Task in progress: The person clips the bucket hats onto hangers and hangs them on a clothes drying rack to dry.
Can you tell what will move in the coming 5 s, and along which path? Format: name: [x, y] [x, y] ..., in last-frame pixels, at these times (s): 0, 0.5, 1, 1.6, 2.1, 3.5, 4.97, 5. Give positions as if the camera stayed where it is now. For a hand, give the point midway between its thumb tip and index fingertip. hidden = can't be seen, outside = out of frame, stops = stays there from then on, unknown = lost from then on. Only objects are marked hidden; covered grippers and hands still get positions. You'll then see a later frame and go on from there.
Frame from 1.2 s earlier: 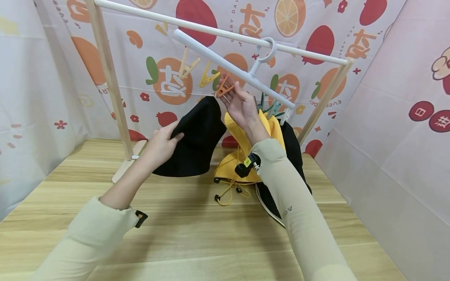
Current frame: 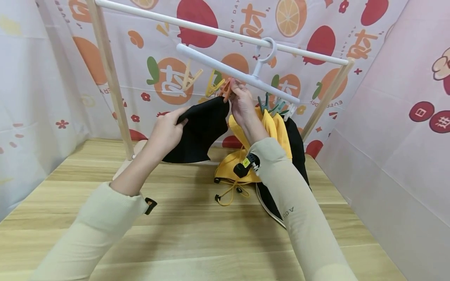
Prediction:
black bucket hat: [199, 133] [198, 137] [202, 148] [201, 146] [203, 144] [198, 124] stops
left hand: [177, 112] [181, 121] [201, 106] [203, 99] [204, 98] [235, 183] [241, 190] [240, 191]
right hand: [218, 77] [219, 79] [216, 81] [217, 81] [218, 83] [239, 186] [249, 184] [248, 185]

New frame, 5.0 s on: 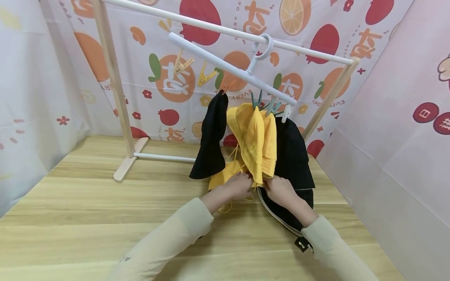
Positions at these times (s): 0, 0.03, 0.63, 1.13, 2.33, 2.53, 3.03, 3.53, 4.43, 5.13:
yellow bucket hat with green sprout: [228, 173] [226, 173] [223, 179] [232, 185] [251, 195] [252, 199] [243, 202] [192, 191] [166, 186] [160, 141]
left hand: [243, 189] [242, 190] [226, 194] [206, 179] [195, 183] [195, 181] [212, 199] [161, 185] [130, 181] [131, 140]
right hand: [251, 183] [250, 184] [245, 199] [252, 195] [263, 181] [265, 181] [248, 180] [197, 165] [189, 114] [206, 74]

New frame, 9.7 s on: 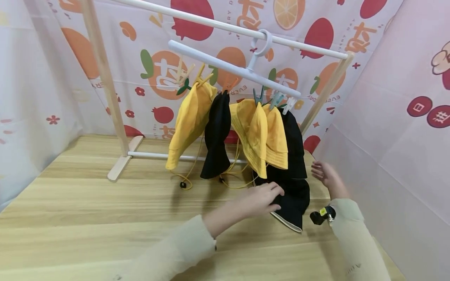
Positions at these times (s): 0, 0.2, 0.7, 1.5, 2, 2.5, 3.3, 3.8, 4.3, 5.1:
black bucket hat with white script: [289, 200] [289, 196] [281, 196] [265, 195] [260, 188] [249, 197] [189, 200] [122, 199] [129, 173] [141, 134]
left hand: [270, 202] [274, 217] [276, 223] [265, 202] [248, 185] [225, 184] [161, 183] [83, 185] unknown
right hand: [302, 161] [299, 171] unknown

